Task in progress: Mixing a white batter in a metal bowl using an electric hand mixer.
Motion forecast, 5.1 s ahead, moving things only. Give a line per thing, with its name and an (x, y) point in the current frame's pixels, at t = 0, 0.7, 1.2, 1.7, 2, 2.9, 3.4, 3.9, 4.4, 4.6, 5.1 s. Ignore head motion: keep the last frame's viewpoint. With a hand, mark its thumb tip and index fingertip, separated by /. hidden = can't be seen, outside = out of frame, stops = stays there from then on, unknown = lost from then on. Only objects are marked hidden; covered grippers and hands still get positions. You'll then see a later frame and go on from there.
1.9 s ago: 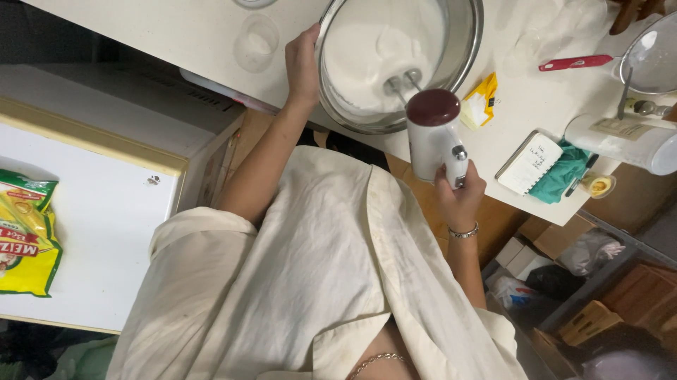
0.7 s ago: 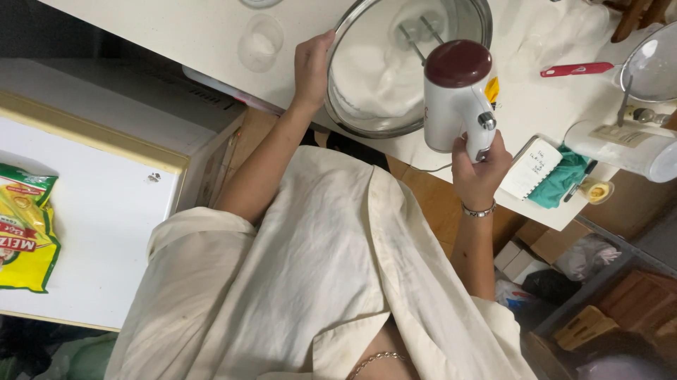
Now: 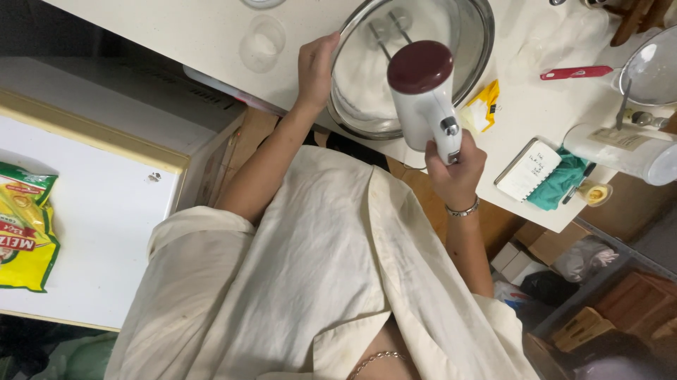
white and maroon electric hand mixer: (425, 95) (405, 118) (429, 128) (433, 142) (418, 145) (405, 110) (394, 136) (394, 150) (398, 157) (404, 160) (426, 158)
left hand: (332, 37)/(338, 64) (327, 34)/(331, 61) (328, 32)/(339, 57) (327, 32)/(342, 53) (325, 29)/(349, 42) (328, 32)/(346, 52) (327, 24)/(346, 44) (324, 20)/(346, 35) (328, 8)/(351, 30) (328, 6)/(350, 30) (326, 0)/(348, 8)
right hand: (431, 143)/(439, 136) (418, 161)/(426, 156) (437, 167)/(445, 165) (438, 179)/(447, 178) (425, 185)/(432, 179) (411, 156)/(419, 150) (405, 182)/(410, 173) (407, 197)/(408, 187) (409, 202)/(415, 188) (416, 203)/(421, 191) (438, 198)/(444, 187)

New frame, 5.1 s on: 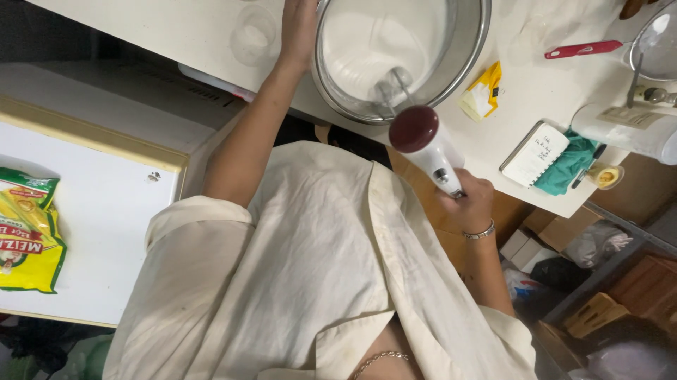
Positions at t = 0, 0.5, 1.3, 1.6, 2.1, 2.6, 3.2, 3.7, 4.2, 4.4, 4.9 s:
white and maroon electric hand mixer: (424, 146) (461, 123) (473, 86) (463, 79) (425, 79) (390, 102) (395, 125) (414, 140) (399, 125) (396, 115) (414, 85)
left hand: outside outside/(335, 20) (331, 4)/(336, 34) (334, 5)/(336, 36) (333, 4)/(332, 37) (329, 2)/(333, 36) outside/(336, 27) outside/(332, 25) outside/(338, 22) (323, 3)/(334, 31) (323, 5)/(329, 35)
right hand: (438, 187)/(444, 175) (473, 161)/(479, 158) (485, 129)/(492, 130) (476, 123)/(486, 120) (440, 124)/(450, 115) (410, 149)/(417, 135) (410, 166)/(416, 154) (427, 178)/(433, 173) (412, 167)/(418, 163) (409, 158)/(415, 154) (419, 132)/(425, 122)

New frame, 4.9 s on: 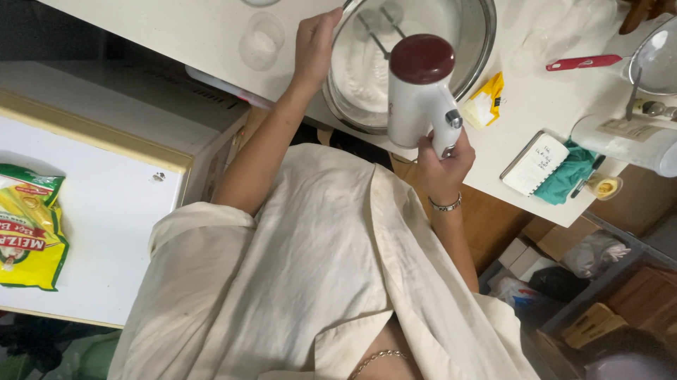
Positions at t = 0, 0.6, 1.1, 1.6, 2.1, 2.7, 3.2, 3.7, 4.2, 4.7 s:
white and maroon electric hand mixer: (422, 92) (402, 113) (404, 143) (424, 143) (427, 110) (437, 105) (432, 135) (452, 125) (468, 94) (470, 84)
left hand: (335, 12)/(340, 41) (333, 14)/(337, 43) (327, 9)/(347, 25) (328, 12)/(349, 28) (338, 15)/(344, 41) (336, 15)/(333, 47) (332, 13)/(335, 42) (331, 16)/(338, 45) (334, 15)/(335, 47) (340, 19)/(334, 53)
right hand: (426, 138)/(432, 128) (413, 160)/(418, 155) (415, 186)/(421, 182) (432, 181)/(437, 179) (435, 153)/(440, 144) (441, 148)/(445, 139) (439, 173)/(443, 168) (458, 162)/(461, 154) (470, 138)/(475, 135) (473, 131)/(478, 129)

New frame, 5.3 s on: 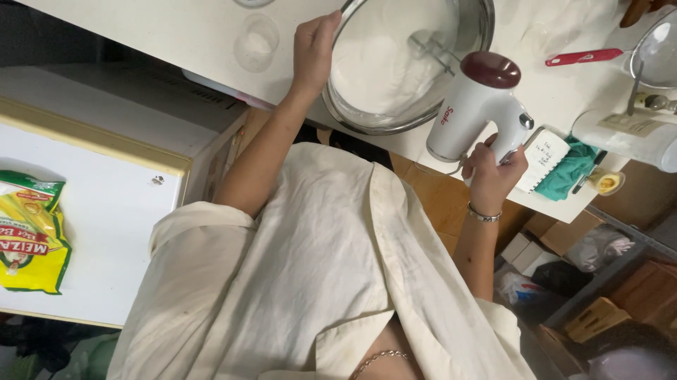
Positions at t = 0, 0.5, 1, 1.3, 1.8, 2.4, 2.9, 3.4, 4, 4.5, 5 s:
white and maroon electric hand mixer: (476, 106) (464, 125) (436, 140) (418, 140) (403, 123) (431, 86) (460, 91) (451, 104) (420, 121) (411, 140) (413, 108)
right hand: (482, 145)/(485, 144) (470, 161)/(471, 164) (442, 173)/(444, 176) (424, 178)/(426, 177) (412, 163)/(415, 161) (431, 135)/(437, 133) (456, 135)/(459, 136) (449, 146)/(452, 147) (424, 162)/(428, 161) (417, 176)/(420, 176) (420, 153)/(423, 151)

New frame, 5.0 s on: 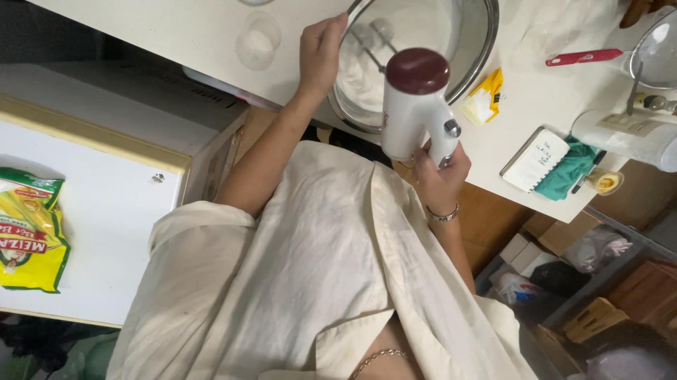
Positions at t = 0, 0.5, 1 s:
white and maroon electric hand mixer: (416, 106) (412, 107) (410, 136)
right hand: (422, 151)/(425, 149) (419, 152)/(423, 151) (418, 175)/(420, 174)

